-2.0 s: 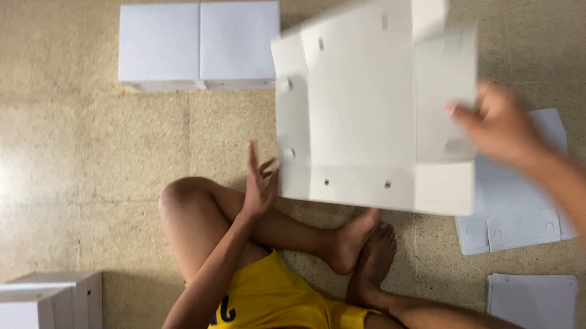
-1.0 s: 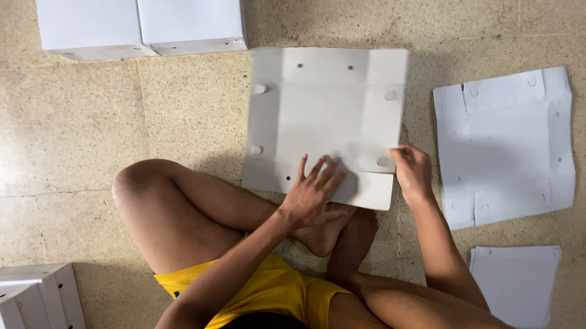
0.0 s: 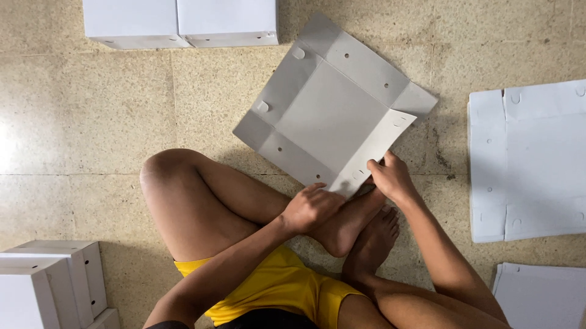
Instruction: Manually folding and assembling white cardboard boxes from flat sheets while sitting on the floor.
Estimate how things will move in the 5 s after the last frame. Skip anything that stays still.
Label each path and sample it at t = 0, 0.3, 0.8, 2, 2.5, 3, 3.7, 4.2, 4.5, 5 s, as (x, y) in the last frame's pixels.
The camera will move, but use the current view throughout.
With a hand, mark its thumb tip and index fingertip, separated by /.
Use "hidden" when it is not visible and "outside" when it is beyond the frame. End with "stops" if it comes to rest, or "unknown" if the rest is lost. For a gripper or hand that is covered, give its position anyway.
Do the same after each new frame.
white cardboard box sheet with gray inside: (331, 114) (327, 109) (325, 105) (331, 113) (329, 107) (325, 106) (322, 105) (324, 102) stops
left hand: (340, 205)/(342, 200) (337, 202)/(336, 198) (337, 168)/(336, 154) (333, 186)/(331, 150) (338, 170)/(342, 135) (340, 166)/(355, 144) (345, 153)/(354, 140) (341, 172)/(357, 147) stops
right hand: (368, 166)/(374, 162) (369, 163)/(370, 154) (362, 165)/(364, 159) (376, 147)/(404, 131) (350, 155)/(354, 138) (360, 133)/(370, 104) (347, 187)/(350, 182) (350, 180)/(349, 175) (415, 99)/(440, 81) (371, 93)/(381, 66)

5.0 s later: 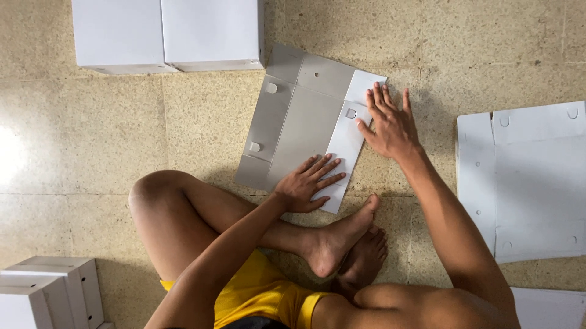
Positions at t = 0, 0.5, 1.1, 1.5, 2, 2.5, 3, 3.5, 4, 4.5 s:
white cardboard box sheet with gray inside: (313, 126) (323, 127) (327, 126) (324, 117) (323, 116) (331, 120) stops
left hand: (325, 198)/(343, 173) (317, 185)/(316, 154) (276, 179)/(265, 157) (299, 180)/(305, 170) (293, 164)/(245, 136) (302, 174)/(302, 147) (306, 130)/(305, 112) (309, 98)/(313, 83) (310, 97)/(271, 70) (315, 97)/(262, 74)
right hand: (357, 119)/(368, 92) (368, 127)/(388, 100) (346, 193)/(362, 166) (343, 182)/(353, 155) stops

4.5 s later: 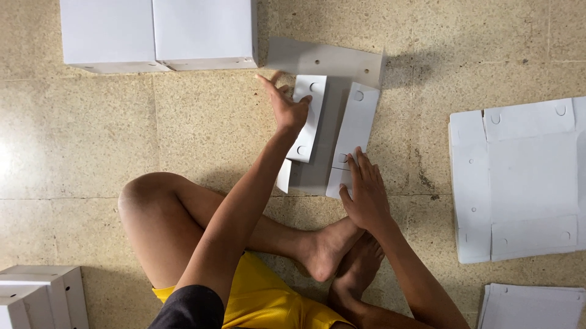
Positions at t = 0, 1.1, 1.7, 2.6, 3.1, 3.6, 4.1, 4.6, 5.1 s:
white cardboard box sheet with gray inside: (330, 121) (332, 123) (333, 123) (337, 122) (333, 121) (331, 121) (338, 113) (338, 111) (333, 122)
left hand: (310, 99)/(256, 75) (309, 89)/(312, 67) (315, 92)/(319, 65) (250, 163)/(277, 144) (276, 184)/(294, 169) (269, 166)/(260, 164) (296, 171)/(321, 159) (315, 180)/(322, 161) (295, 180)/(301, 154)
right hand: (342, 185)/(348, 156) (344, 187)/(350, 156) (339, 187)/(348, 159) (384, 175)/(402, 148) (351, 209)/(366, 162) (365, 183)/(373, 174) (371, 162)/(358, 157) (358, 171)/(348, 164) (363, 185)/(372, 161)

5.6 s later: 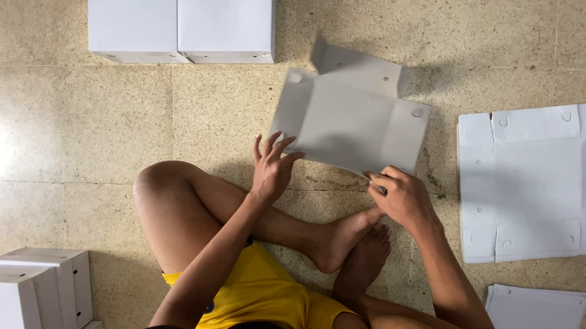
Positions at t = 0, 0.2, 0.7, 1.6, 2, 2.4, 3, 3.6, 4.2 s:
white cardboard box sheet with gray inside: (350, 117) (357, 110) (317, 127) (307, 128) (307, 126) (309, 122) (314, 127) (304, 128) (302, 127)
left hand: (294, 157)/(301, 155) (307, 142)/(273, 111) (263, 164)/(254, 131) (332, 171)/(326, 160) (355, 79)/(341, 59) (355, 86)/(349, 64) (346, 122)/(350, 98) (351, 81)/(345, 92) (357, 121)/(360, 94)
right hand: (373, 186)/(373, 181) (368, 181)/(370, 177) (397, 157)/(423, 145) (353, 194)/(357, 162) (354, 193)/(353, 165) (352, 196)/(353, 167) (375, 186)/(371, 166) (336, 191)/(345, 168) (336, 193)/(341, 163)

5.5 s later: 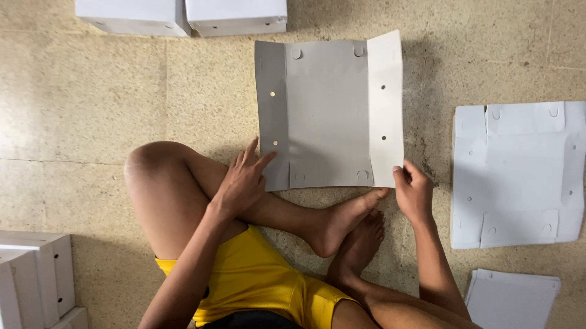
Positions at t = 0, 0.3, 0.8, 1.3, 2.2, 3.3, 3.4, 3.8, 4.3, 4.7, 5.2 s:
white cardboard box sheet with gray inside: (328, 114) (334, 110) (334, 113) (332, 116) (327, 117) (331, 108) (334, 110) (321, 117) (322, 118) (325, 112) (298, 137)
left hand: (259, 179)/(274, 153) (262, 176)/(277, 171) (264, 156)/(265, 154) (290, 168)/(270, 134) (296, 195)/(285, 142) (292, 165)/(275, 136) (294, 169)/(285, 146) (298, 177)/(293, 157) (296, 175)/(291, 156) (305, 193)/(304, 165) (322, 198)/(319, 181)
right hand: (397, 171)/(397, 160) (399, 169)/(393, 159) (403, 167)/(401, 157) (391, 181)/(392, 150) (345, 196)/(372, 144) (350, 183)/(368, 150) (343, 180)/(375, 143) (351, 169)/(356, 155) (349, 176)/(359, 155) (358, 172)/(396, 142) (347, 148)/(362, 117)

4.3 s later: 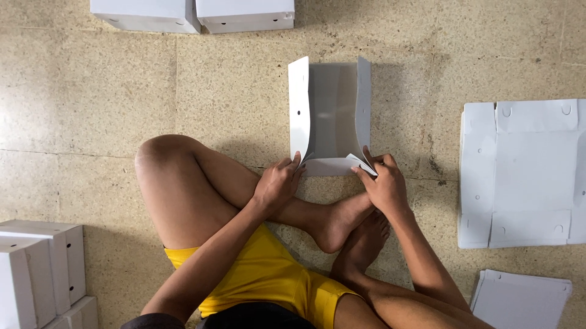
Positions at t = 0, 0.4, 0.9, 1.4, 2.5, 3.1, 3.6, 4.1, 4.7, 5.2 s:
white cardboard box sheet with gray inside: (331, 115) (333, 109) (307, 133) (297, 133) (297, 117) stops
left hand: (304, 171)/(299, 153) (312, 188)/(312, 160) (329, 194)/(326, 177) (337, 197)/(328, 167) (329, 181)/(326, 172) (335, 177)/(334, 168) stops
right hand: (356, 173)/(366, 153) (366, 169)/(404, 140) (355, 144)/(370, 114) (340, 175)/(341, 168) (340, 171)/(344, 160) (340, 171)/(344, 162) (340, 171)/(343, 168) (340, 175)/(342, 167) stops

